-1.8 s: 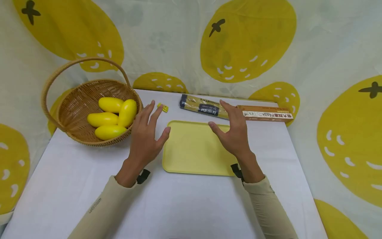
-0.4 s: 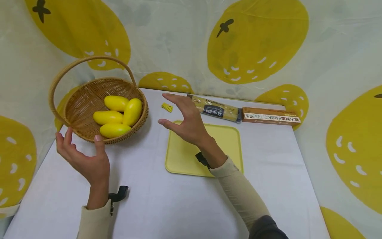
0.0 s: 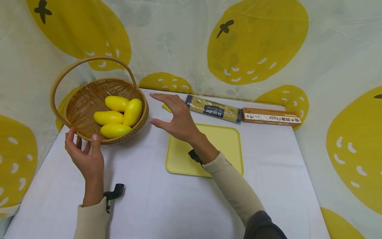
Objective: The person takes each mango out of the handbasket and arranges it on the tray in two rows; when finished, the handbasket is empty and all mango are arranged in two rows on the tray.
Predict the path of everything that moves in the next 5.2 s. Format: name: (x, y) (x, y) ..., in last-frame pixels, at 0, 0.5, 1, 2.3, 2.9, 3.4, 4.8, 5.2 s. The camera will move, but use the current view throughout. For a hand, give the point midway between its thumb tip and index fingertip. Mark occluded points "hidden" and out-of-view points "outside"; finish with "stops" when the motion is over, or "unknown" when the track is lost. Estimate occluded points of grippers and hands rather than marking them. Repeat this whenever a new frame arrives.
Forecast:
yellow mango: (133, 112) (133, 112) (133, 112) (131, 115) (129, 110) (143, 104) (184, 126) (185, 128)
left hand: (87, 132) (90, 131) (94, 134) stops
right hand: (153, 108) (136, 108) (130, 110) (134, 112) (133, 108) (148, 102) (189, 124) (190, 126)

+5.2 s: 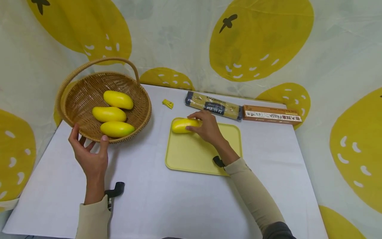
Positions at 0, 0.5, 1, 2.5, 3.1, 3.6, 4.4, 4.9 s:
wicker handbasket: (106, 106) (106, 107) (105, 107) (100, 106) (98, 106) (99, 104) (103, 103) (105, 107)
yellow mango: (117, 129) (117, 129) (117, 129) (117, 129) (115, 130) (112, 127) (116, 118) (132, 113)
right hand: (191, 123) (188, 122) (186, 120) (109, 122) (112, 129) (109, 127) (114, 117) (134, 112)

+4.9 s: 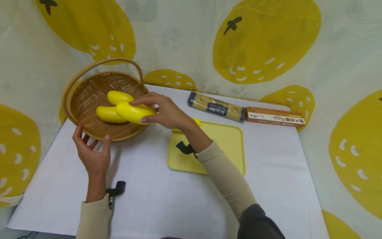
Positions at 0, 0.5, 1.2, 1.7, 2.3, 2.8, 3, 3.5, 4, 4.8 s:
yellow mango: (135, 112) (158, 114) (189, 117) (207, 121) (219, 128) stops
right hand: (138, 112) (162, 114) (195, 119) (213, 122) (225, 127) (227, 129) (227, 128) (219, 120) (184, 113) (130, 108)

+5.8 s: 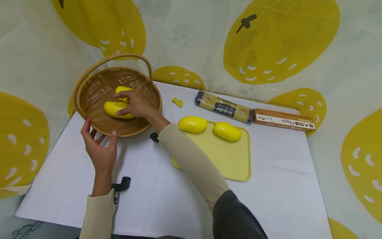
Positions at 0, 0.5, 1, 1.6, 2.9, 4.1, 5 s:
yellow mango: (119, 110) (120, 114) (120, 119) (117, 118) (144, 114) (184, 140) (189, 144)
right hand: (117, 106) (118, 111) (119, 117) (116, 117) (147, 112) (188, 139) (192, 145)

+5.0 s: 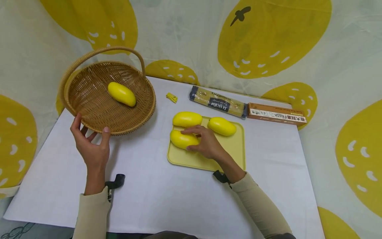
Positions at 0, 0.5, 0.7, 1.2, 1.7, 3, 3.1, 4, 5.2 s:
yellow mango: (122, 94) (122, 94) (122, 94) (122, 94) (122, 94) (120, 96) (119, 97) (113, 96) (151, 106)
right hand: (187, 141) (179, 130) (168, 121) (137, 106) (119, 96) (121, 93) (120, 94) (114, 92) (157, 103)

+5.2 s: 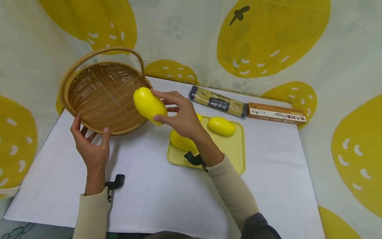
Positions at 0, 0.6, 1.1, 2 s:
yellow mango: (150, 106) (177, 116) (200, 126) (219, 144)
right hand: (156, 103) (184, 116) (208, 126) (225, 143)

